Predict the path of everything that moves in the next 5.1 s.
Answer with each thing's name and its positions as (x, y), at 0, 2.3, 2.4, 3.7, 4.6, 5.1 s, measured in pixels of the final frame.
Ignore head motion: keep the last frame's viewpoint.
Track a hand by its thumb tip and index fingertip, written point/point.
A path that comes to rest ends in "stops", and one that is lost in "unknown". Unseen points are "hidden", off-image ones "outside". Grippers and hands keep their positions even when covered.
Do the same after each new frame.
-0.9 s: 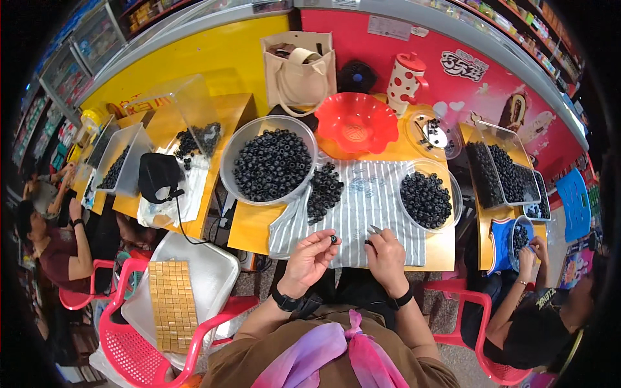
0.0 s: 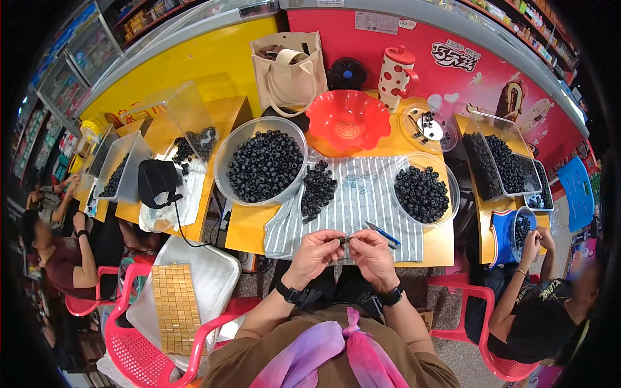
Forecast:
small black plastic ring: hidden hidden hidden (313, 217) (333, 235) (336, 232)
left hand: (337, 241)/(343, 234) (336, 247)/(342, 232) (336, 248)/(342, 233) (316, 222)/(314, 215) (327, 237)/(333, 228) (328, 231)/(334, 225)
right hand: (354, 241)/(353, 237) (339, 259)/(333, 245) (339, 259)/(334, 246) (386, 226)/(387, 219) (350, 238)/(351, 238) (344, 240)/(343, 236)

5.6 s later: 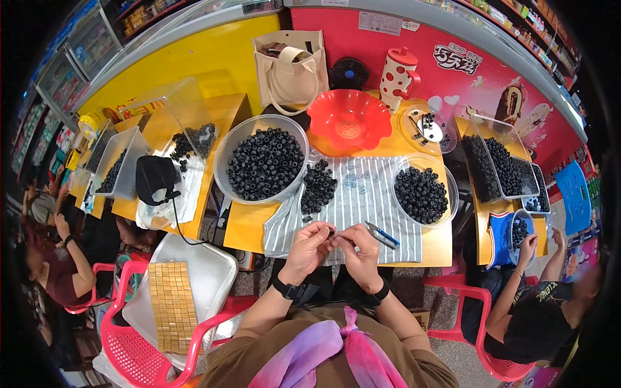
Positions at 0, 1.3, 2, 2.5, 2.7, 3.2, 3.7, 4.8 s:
small black plastic ring: (332, 233) (310, 243) (295, 231) (301, 233) (324, 234) (340, 236) (343, 238) (340, 248)
small black plastic insert: hidden hidden (308, 220) (321, 231) (339, 236) (344, 238) (345, 239) hidden
left hand: (324, 227)/(332, 228) (303, 237)/(311, 238) (287, 232)/(294, 226) (297, 235)/(303, 228) (317, 234)/(324, 228) (335, 237)/(339, 229) (338, 240)/(342, 232) (337, 248)/(344, 222)
right hand: (340, 238)/(339, 235) (336, 249)/(338, 245) (315, 225)/(315, 223) (325, 235)/(324, 230) (339, 241)/(340, 236) (346, 242)/(346, 237) (349, 244)/(350, 241) (341, 254)/(339, 247)

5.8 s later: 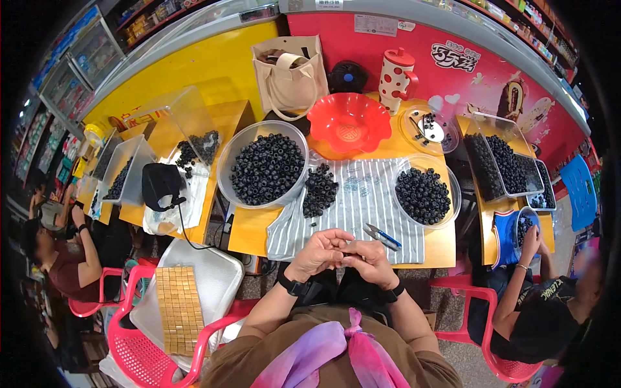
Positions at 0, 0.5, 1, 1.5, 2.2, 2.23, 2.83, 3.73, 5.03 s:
small black plastic insert: (313, 224) (313, 224) (313, 224) (335, 223) (348, 232) stops
left hand: (344, 253)/(352, 237) (316, 229)/(313, 221) (316, 226)/(315, 223) (335, 226)/(334, 215) (279, 187)/(274, 185) (282, 186)/(278, 185) (279, 193)/(278, 191) (324, 222)/(330, 217) (314, 237)/(311, 227)
right hand: (346, 260)/(341, 251) (413, 212)/(416, 199) (359, 238)/(359, 237) (352, 242)/(350, 240) (359, 235)/(361, 237) stops

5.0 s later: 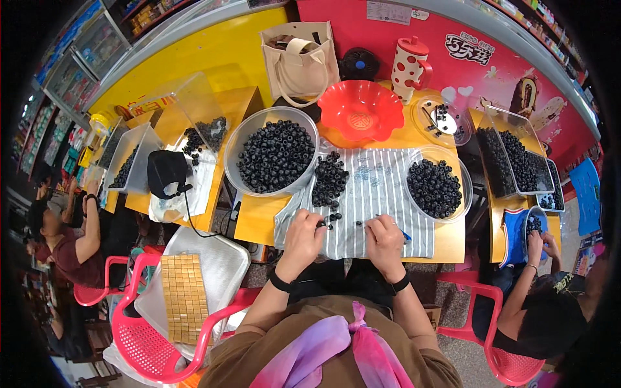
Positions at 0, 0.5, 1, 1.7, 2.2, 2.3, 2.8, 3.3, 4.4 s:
small black plastic ring: (321, 223) (339, 236) (351, 246) (350, 247) (345, 240) (346, 239) (353, 239) (353, 240) (354, 247)
small black plastic insert: (359, 223) (359, 223) (359, 223) (359, 223) (359, 224) (362, 227) (357, 243) (356, 242) hidden
left hand: (322, 227)/(320, 217) (336, 243)/(341, 231) (349, 252)/(353, 241) (344, 249)/(354, 237) (338, 242)/(347, 233) (339, 241)/(346, 234) (345, 240)/(351, 233) (346, 240)/(352, 234) (349, 246)/(354, 232)
right hand: (371, 227)/(371, 226) (360, 242)/(358, 235) (358, 251)/(358, 247) (359, 236)/(360, 229) (363, 227)/(362, 223) (364, 228)/(364, 225) (360, 246)/(362, 241) (359, 245)/(359, 243) (355, 252)/(353, 238)

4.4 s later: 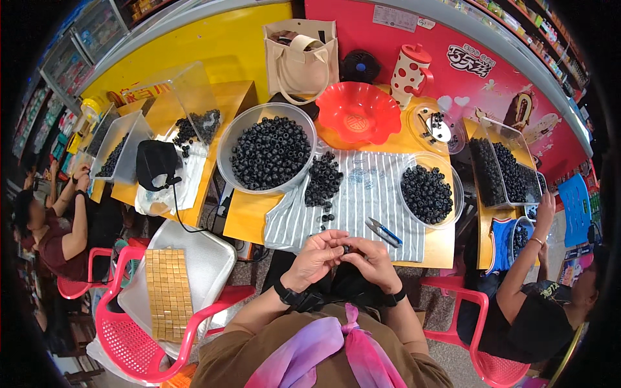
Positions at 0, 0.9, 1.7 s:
small black plastic ring: (346, 248) (346, 253) (426, 203)
left hand: (341, 248)/(346, 234) (340, 251)/(348, 235) (312, 240)/(310, 231)
right hand: (347, 253)/(345, 240) (343, 265)/(340, 245) (424, 208)/(429, 198)

